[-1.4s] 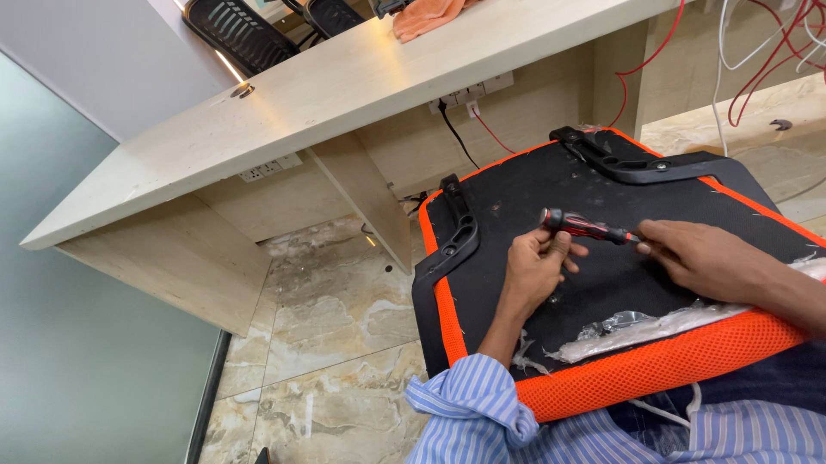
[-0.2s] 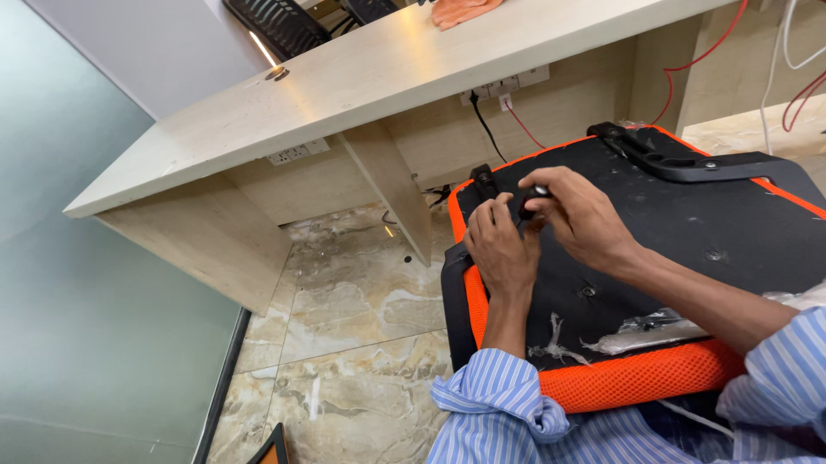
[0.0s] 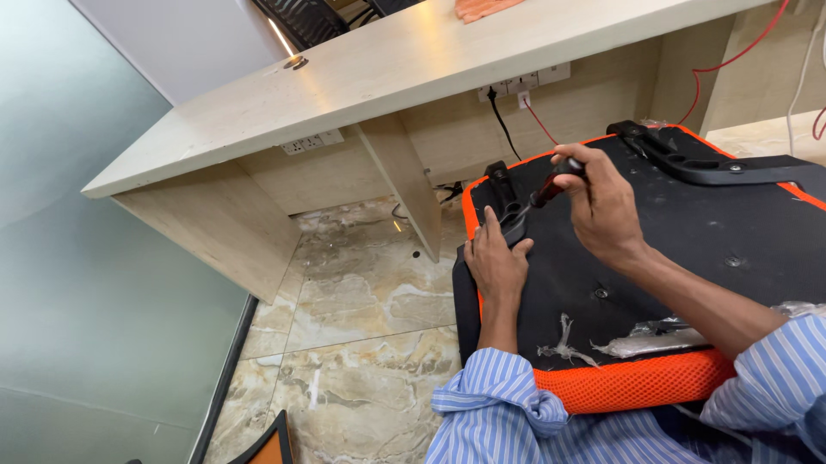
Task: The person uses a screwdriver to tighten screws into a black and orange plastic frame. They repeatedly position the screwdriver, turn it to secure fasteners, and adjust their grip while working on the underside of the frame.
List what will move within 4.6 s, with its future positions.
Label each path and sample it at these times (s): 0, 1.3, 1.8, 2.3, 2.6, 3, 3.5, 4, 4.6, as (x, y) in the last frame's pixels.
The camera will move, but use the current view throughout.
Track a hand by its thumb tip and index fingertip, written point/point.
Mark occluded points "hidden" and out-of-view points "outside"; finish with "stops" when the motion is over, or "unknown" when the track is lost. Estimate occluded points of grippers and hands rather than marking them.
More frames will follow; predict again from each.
red and black screwdriver: (547, 189) (541, 210) (529, 238) (553, 210) (549, 205) (556, 201) (556, 204) stops
left hand: (531, 238)/(486, 205) (516, 229)/(509, 229) (517, 229)/(516, 244) (520, 230)/(514, 234) (524, 226)/(514, 227) (522, 226)/(515, 230) stops
right hand: (555, 177)/(558, 154) (526, 220)/(547, 194) (517, 253)/(532, 230) (543, 214)/(575, 193) (553, 202)/(570, 177) (571, 195)/(596, 175) (559, 203)/(600, 177) (577, 196)/(605, 177) (571, 193)/(587, 194)

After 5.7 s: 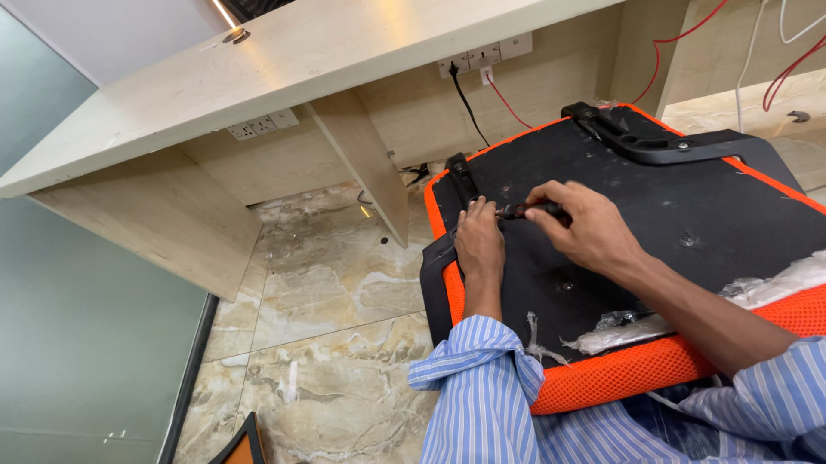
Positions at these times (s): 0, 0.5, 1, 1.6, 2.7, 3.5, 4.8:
right hand: (529, 214)/(534, 193) (531, 220)/(528, 192) (538, 206)/(556, 184) (554, 200)/(554, 180) (545, 206)/(562, 199) (542, 210)/(554, 194) (547, 218)/(547, 204)

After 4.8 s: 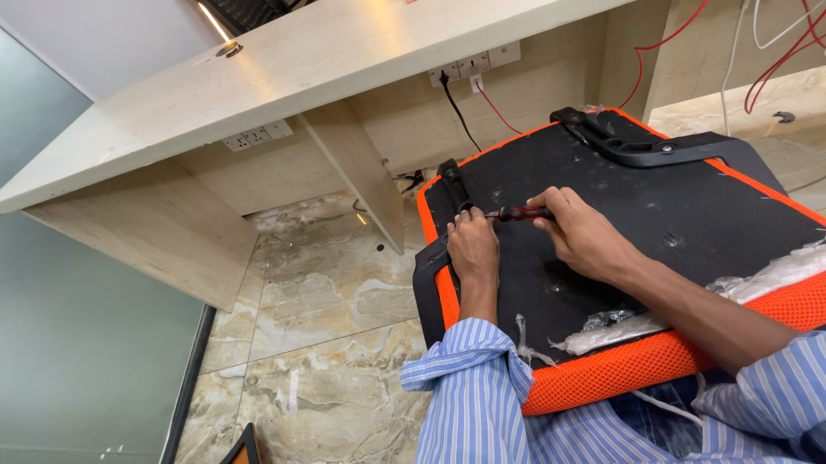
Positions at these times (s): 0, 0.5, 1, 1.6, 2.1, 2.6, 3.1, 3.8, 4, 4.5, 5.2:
right hand: (537, 220)/(537, 206) (532, 215)/(545, 198) (533, 220)/(531, 201) (530, 225)/(526, 203) (530, 227)/(532, 204) (535, 217)/(544, 197) (536, 221)/(542, 201) (550, 206)/(565, 209) (531, 221)/(538, 204) (538, 218)/(543, 200) (538, 215)/(557, 198)

